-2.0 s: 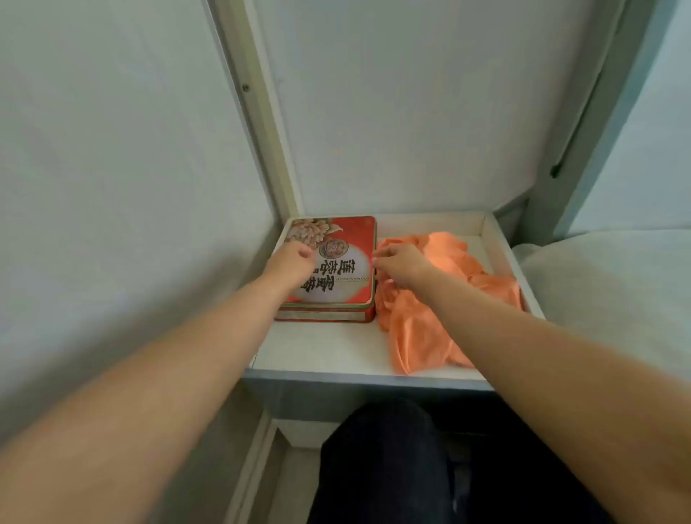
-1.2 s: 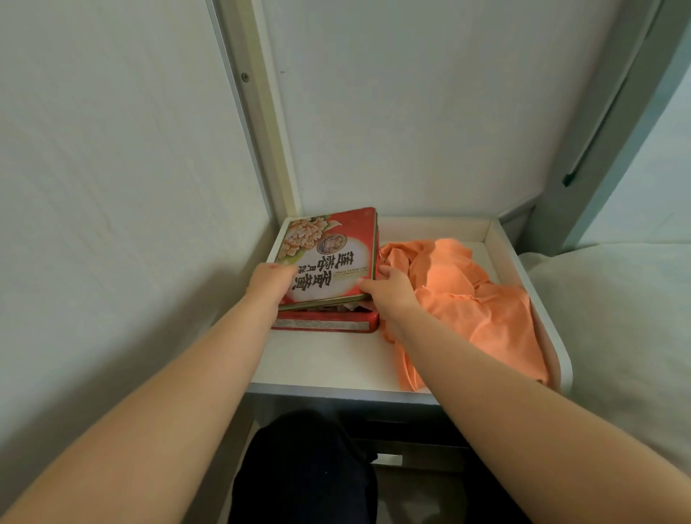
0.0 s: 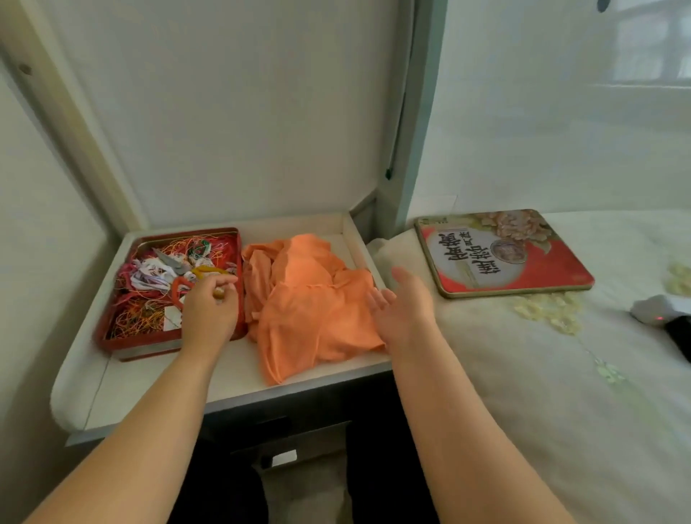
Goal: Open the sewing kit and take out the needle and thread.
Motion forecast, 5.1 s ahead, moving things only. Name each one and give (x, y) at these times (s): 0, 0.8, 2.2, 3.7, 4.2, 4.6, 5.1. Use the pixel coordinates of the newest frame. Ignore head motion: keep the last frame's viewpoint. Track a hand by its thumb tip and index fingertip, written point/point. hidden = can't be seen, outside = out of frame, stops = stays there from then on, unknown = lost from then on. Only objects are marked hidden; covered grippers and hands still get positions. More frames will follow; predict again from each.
scissors with orange and yellow handles: (190, 277) (184, 277) (168, 359) (188, 371) stops
wooden needle case tube: hidden hidden hidden (151, 301) (165, 290) (171, 283) (173, 278)
wooden needle case cap: hidden hidden hidden hidden (169, 278) (191, 269) (191, 268)
left hand: (232, 282)/(237, 276) (155, 279)/(156, 279) (90, 272)/(108, 270) (165, 295)/(167, 288) (175, 291)/(167, 268) (175, 283)/(160, 271) (180, 280)/(177, 272)
right hand: (384, 268)/(380, 271) (195, 280)/(212, 274) (197, 366)/(189, 348) (209, 297)/(210, 288) (168, 282)/(163, 270) (189, 251)/(193, 261) (190, 252)/(195, 254)

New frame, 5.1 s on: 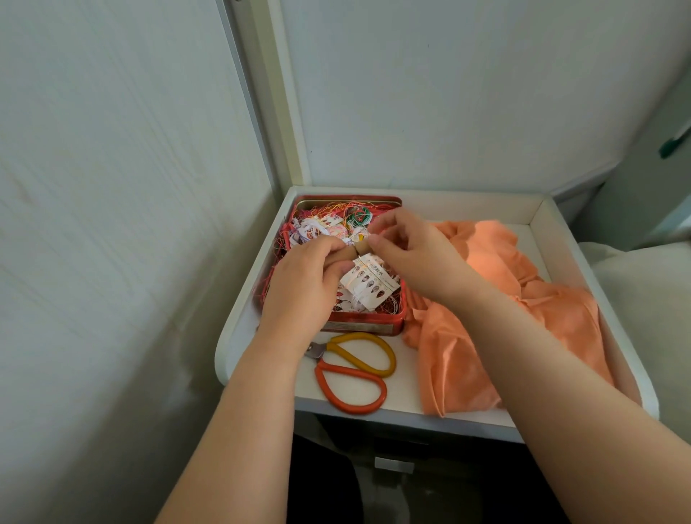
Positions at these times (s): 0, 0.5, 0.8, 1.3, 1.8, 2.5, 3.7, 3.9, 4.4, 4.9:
wooden needle case tube: (342, 255) (364, 268) (373, 266) (383, 274) (386, 258) (387, 260) stops
wooden needle case cap: (364, 247) (393, 263) (416, 254) (422, 254) (436, 255) (457, 236) (437, 238) (425, 248) (413, 259) (415, 259)
sewing needle: hidden hidden hidden hidden hidden (413, 242) (418, 256) hidden hidden hidden
left hand: (349, 259)/(346, 248) (372, 271)/(374, 262) (371, 264)/(376, 270) (383, 266)/(388, 282) (391, 260)/(390, 266) (395, 267)/(392, 257) (390, 265)/(392, 245) (394, 268)/(393, 246) (395, 272)/(397, 252) (393, 273)/(395, 255)
right hand: (369, 228)/(371, 231) (388, 224)/(381, 274) (390, 258)/(379, 251) (405, 253)/(402, 264) (400, 250)/(403, 255) (431, 219)/(423, 231) (430, 243)/(424, 230) (416, 256)/(417, 238) (404, 241)/(423, 262) (412, 249)/(418, 254)

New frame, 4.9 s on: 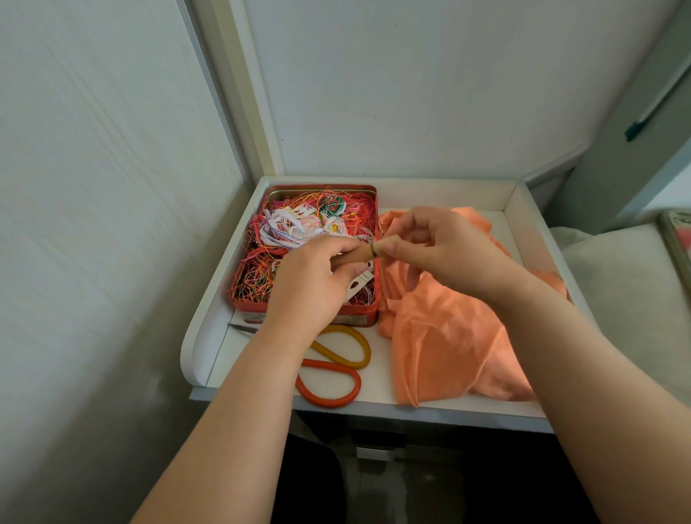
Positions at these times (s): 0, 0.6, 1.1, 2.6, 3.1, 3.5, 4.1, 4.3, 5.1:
wooden needle case tube: (354, 254) (344, 259) (304, 254) hidden hidden hidden hidden hidden hidden
wooden needle case cap: (383, 247) (375, 250) (334, 249) hidden hidden hidden hidden hidden hidden
left hand: (363, 263)/(365, 244) (351, 264)/(351, 246) (309, 261)/(314, 240) (253, 220)/(257, 212) (262, 226)/(256, 222) (267, 228)/(274, 230) (287, 238)/(293, 245) (289, 239)/(293, 243) (295, 215)/(305, 220)
right hand: (380, 237)/(388, 243) (368, 256)/(375, 216) (333, 226)/(344, 254) (306, 280)/(320, 286) (311, 281)/(315, 257) (357, 232)/(355, 238) (336, 260)/(334, 251) (340, 253)/(341, 248) (367, 218)/(356, 227)

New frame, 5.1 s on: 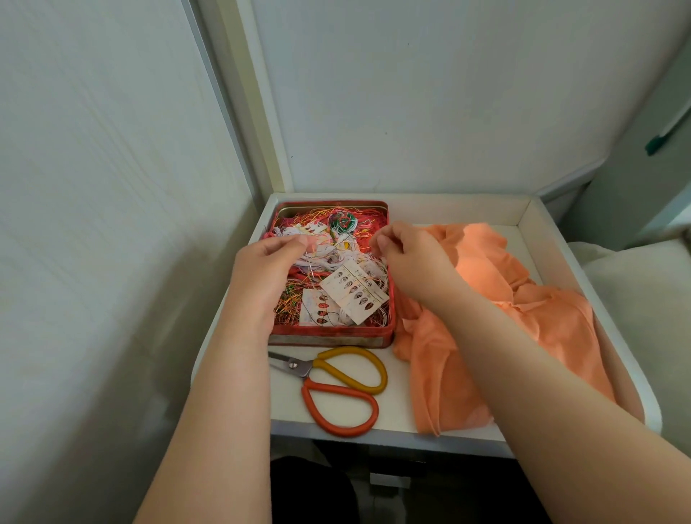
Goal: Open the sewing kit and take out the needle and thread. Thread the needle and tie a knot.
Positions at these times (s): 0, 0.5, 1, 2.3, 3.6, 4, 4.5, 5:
sewing needle: hidden hidden hidden (257, 220) (434, 283) (445, 289) (428, 272) (424, 224)
strand of orange thread: (374, 238) (344, 237) (349, 232) (352, 204) (460, 258) (459, 275) (438, 280) (445, 237)
left hand: (309, 235)/(320, 240) (316, 228)/(331, 228) (305, 217)/(316, 211) (271, 224)/(279, 220) (436, 265)/(460, 269) (449, 274)/(473, 284) (427, 269)/(442, 273) (426, 232)/(443, 223)
right hand: (381, 237)/(371, 246) (356, 234)/(336, 247) (401, 256)/(365, 246) (425, 178)/(409, 192) (497, 212)/(497, 251) (458, 213)/(420, 265) (440, 281)/(439, 284) (454, 243)/(452, 245)

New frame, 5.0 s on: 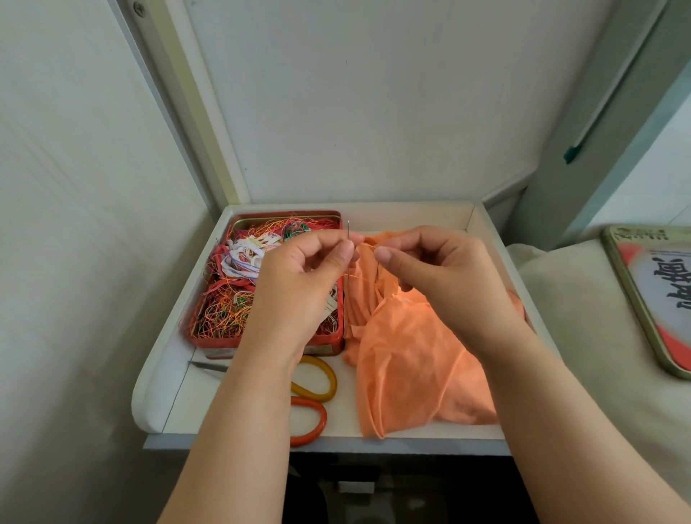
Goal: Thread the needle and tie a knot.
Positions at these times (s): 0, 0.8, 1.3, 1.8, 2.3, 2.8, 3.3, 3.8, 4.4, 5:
sewing needle: (349, 234) (362, 239) (366, 237) (373, 236) (372, 237) (373, 237) stops
strand of orange thread: (367, 246) (371, 239) (372, 235) (377, 234) (377, 234) (377, 235) stops
left hand: (353, 242)/(365, 233) (365, 245)/(373, 241) (368, 242)/(377, 241) (381, 246)/(381, 240) (380, 247)/(380, 242) (380, 245)/(379, 240) (375, 246)/(380, 240) stops
right hand: (375, 252)/(375, 253) (375, 237)/(377, 238) (378, 238)/(379, 238) (383, 239)/(384, 237) (381, 239)/(383, 236) (380, 241)/(386, 238) (384, 242)/(385, 240) stops

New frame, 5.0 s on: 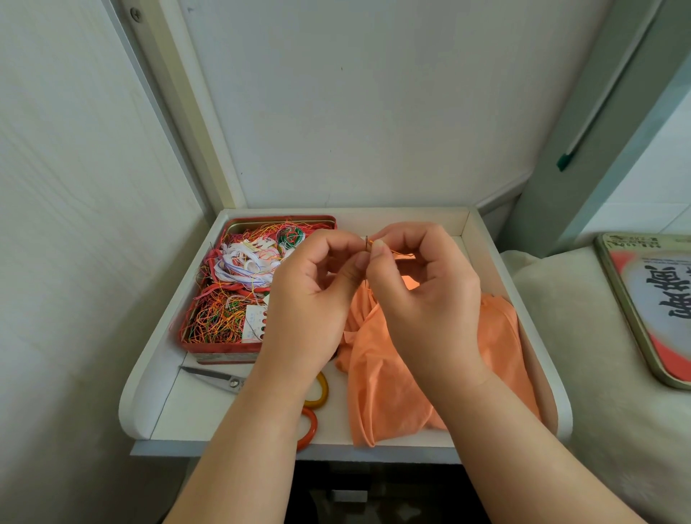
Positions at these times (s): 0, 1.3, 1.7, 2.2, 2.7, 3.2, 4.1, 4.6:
sewing needle: (367, 244) (370, 247) (364, 245) (370, 251) (375, 256) (330, 281) (330, 363) (342, 337)
strand of orange thread: (371, 240) (371, 240) (363, 238) (375, 239) (402, 237) (420, 253) (430, 293) (422, 293)
left hand: (370, 252)/(374, 247) (370, 253)/(375, 249) (371, 247)/(371, 247) (373, 262)/(386, 255) (372, 263)/(379, 264) (333, 278)/(343, 275) (351, 346)/(378, 314) (355, 319)/(363, 286)
right hand: (377, 246)/(379, 246) (377, 244)/(376, 244) (371, 243)/(372, 237) (379, 238)/(380, 243) (420, 219)/(415, 226) (489, 213)/(485, 220) (510, 208)/(498, 220) (465, 223)/(459, 230)

